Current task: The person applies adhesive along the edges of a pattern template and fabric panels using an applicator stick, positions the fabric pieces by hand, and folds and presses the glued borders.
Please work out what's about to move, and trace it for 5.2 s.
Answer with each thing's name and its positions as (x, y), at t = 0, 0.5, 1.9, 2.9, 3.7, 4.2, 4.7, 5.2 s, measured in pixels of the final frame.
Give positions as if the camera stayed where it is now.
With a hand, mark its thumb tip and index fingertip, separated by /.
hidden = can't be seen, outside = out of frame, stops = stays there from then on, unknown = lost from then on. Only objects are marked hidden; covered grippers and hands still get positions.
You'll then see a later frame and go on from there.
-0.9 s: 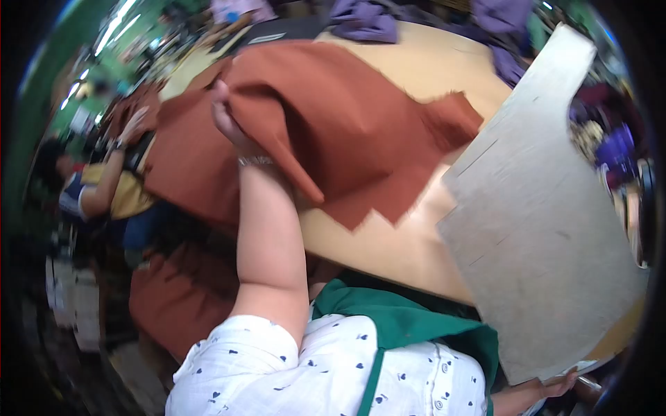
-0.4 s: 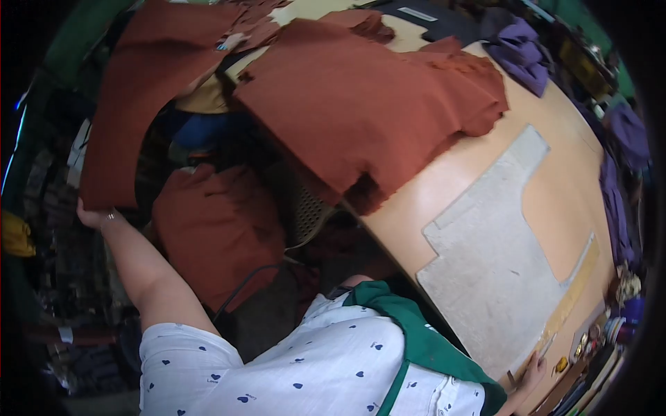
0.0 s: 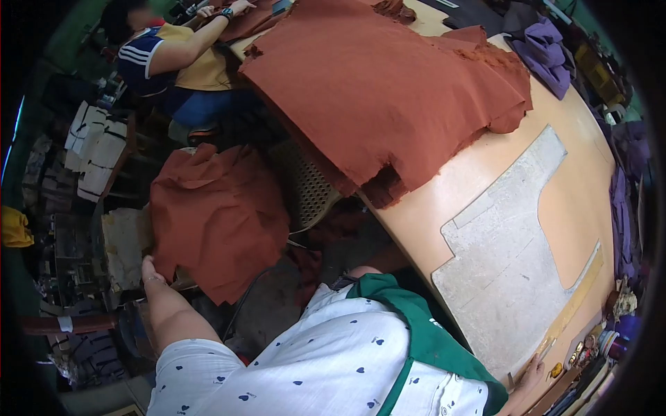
rust-brown fabric panel: (369, 94) (369, 94) (507, 56) (512, 101) (543, 258) (605, 305) hidden (557, 260)
grey U-shaped pattern template: (499, 270) (490, 274) (463, 326) stops
thin pen-like applicator stick: (545, 350) (543, 353) hidden hidden (557, 348) hidden hidden (574, 340)
left hand: (149, 253)/(155, 251) (158, 242)/(145, 252) outside (411, 79)/(394, 60) (514, 173)/(504, 149) (611, 159)/(615, 166) unknown
right hand: (539, 355)/(532, 365) (536, 356)/(530, 369) (561, 299)/(560, 311) unknown

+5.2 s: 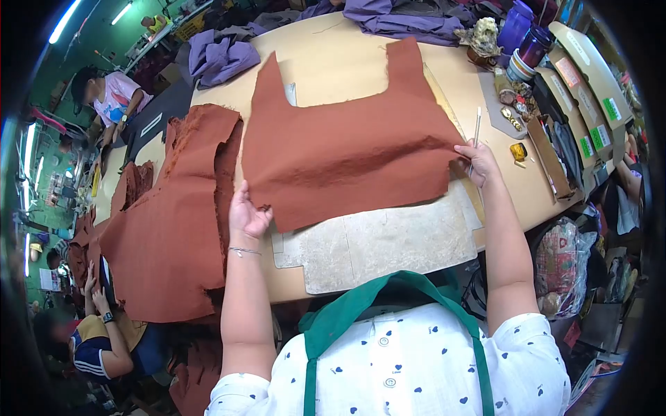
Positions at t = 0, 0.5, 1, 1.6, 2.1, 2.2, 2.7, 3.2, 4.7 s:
rust-brown fabric panel: (352, 156) (357, 177) (365, 195) (367, 196) (366, 197) (365, 200) (364, 205) (384, 199) (384, 199)
thin pen-like applicator stick: (477, 133) (469, 169) (481, 187) (473, 159) (475, 158) (479, 156) (478, 160) (480, 154) (493, 175)
left hand: (244, 180)/(258, 175) (289, 222)/(273, 203) (275, 234)/(263, 221) (273, 212)/(258, 204) (270, 212)/(259, 204) (267, 212)/(259, 205) (266, 221)/(254, 210) (321, 158)/(310, 146) (389, 85)/(386, 75)
right hand: (456, 145)/(471, 146) (449, 201)/(466, 194) (471, 209)/(481, 213) (472, 174)/(485, 175) (474, 172)/(483, 179) (476, 171)/(483, 181) (481, 175)/(487, 176) (486, 165)/(491, 156) (576, 162)/(577, 159)

